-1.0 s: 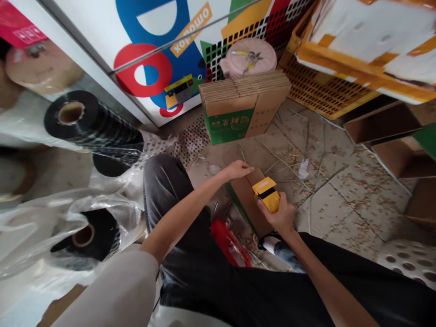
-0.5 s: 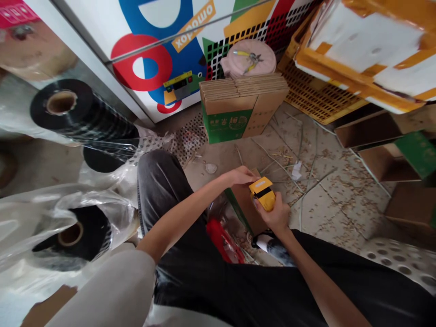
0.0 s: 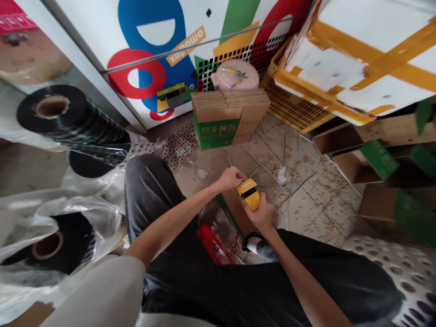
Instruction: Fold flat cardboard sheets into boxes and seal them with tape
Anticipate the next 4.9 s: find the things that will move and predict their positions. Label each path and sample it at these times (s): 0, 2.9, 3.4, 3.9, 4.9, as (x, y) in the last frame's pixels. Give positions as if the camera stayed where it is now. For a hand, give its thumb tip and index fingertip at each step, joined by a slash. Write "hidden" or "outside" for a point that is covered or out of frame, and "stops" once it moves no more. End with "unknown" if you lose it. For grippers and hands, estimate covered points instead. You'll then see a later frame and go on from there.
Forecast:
yellow tape dispenser: (249, 194) (316, 175) (318, 171) (316, 173) (316, 176)
brown and green cardboard box: (237, 207) hidden (302, 184) (305, 186) (306, 186)
right hand: (243, 201)/(255, 197) (316, 180)/(321, 179) (318, 177)/(323, 176) (315, 178)/(321, 178) (317, 182)/(323, 181)

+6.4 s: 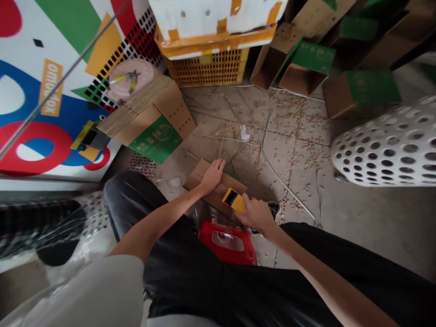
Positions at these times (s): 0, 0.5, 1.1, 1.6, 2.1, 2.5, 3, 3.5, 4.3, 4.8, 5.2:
yellow tape dispenser: (234, 201) (237, 202) (265, 222) (251, 204) (295, 167) (287, 143) (270, 133) (258, 133) stops
brown and green cardboard box: (215, 188) (213, 186) (213, 186) (213, 188) (215, 189) (216, 188) (208, 185) (199, 173) (196, 169) stops
left hand: (221, 167)/(225, 161) (230, 172)/(228, 173) (228, 172)/(226, 174) (228, 174)/(227, 176) (230, 175)/(228, 177) (251, 187)/(247, 185) (219, 201)/(219, 183) (199, 173)/(177, 149) (192, 159)/(174, 147) (191, 158)/(173, 144) (194, 168)/(171, 141)
right hand: (235, 209)/(244, 199) (238, 212)/(245, 201) (269, 230)/(276, 224) (248, 209)/(248, 206) (294, 156)/(296, 162) (288, 136)/(291, 140) (264, 130)/(272, 129) (249, 129)/(260, 129) (247, 132)/(260, 131) stops

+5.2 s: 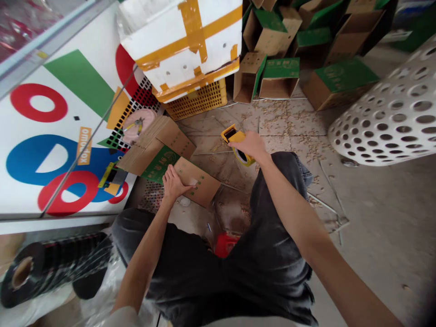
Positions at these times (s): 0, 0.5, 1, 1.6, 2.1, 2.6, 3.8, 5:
brown and green cardboard box: (196, 183) (199, 185) (199, 185) (200, 184) (199, 184) (203, 189) hidden (204, 189)
left hand: (195, 183)/(172, 164) (179, 172)/(177, 172) (179, 171)/(177, 173) (179, 175)/(180, 171) (179, 170)/(177, 170) (196, 184)/(185, 174) unknown
right hand: (229, 143)/(242, 140) (228, 145)/(240, 142) (227, 147)/(240, 143) (227, 148)/(239, 144) (227, 149)/(239, 144) stops

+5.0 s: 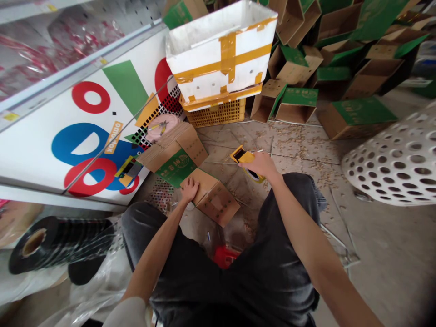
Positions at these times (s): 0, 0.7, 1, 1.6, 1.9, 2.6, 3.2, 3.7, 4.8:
brown and green cardboard box: (211, 196) (218, 206) (222, 209) (238, 219) (238, 219) (233, 222) (235, 220) stops
left hand: (200, 181)/(197, 177) (212, 196)/(200, 185) (214, 197)/(206, 189) (235, 213)/(237, 205) (228, 203)/(230, 201) (231, 202)/(232, 200) (237, 226)/(238, 210) (239, 217)/(242, 210) (241, 217)/(240, 215)
right hand: (239, 164)/(251, 161) (236, 175)/(244, 168) (236, 172)/(245, 166) (239, 168)/(250, 163) (238, 169)/(249, 164) (241, 165)/(252, 162) stops

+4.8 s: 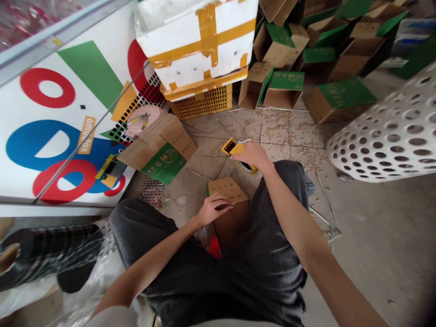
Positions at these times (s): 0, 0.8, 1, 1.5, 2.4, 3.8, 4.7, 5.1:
left hand: (233, 208)/(231, 206) (234, 205)/(233, 205) (232, 202)/(232, 203) (231, 202)/(232, 195) (229, 200)/(231, 195) (232, 205)/(222, 204) (233, 205)/(227, 204) (233, 204)/(235, 199)

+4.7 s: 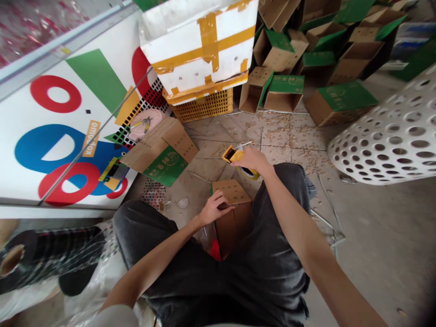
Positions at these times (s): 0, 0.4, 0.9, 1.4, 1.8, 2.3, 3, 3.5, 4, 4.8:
left hand: (234, 207)/(228, 206) (234, 207)/(236, 201) (236, 208)/(233, 207) (237, 208)/(235, 207) (237, 208)/(240, 203) (236, 209)/(234, 208) (228, 195)/(227, 193) (226, 193)/(223, 197) (224, 193)/(222, 194) (219, 192)/(224, 193)

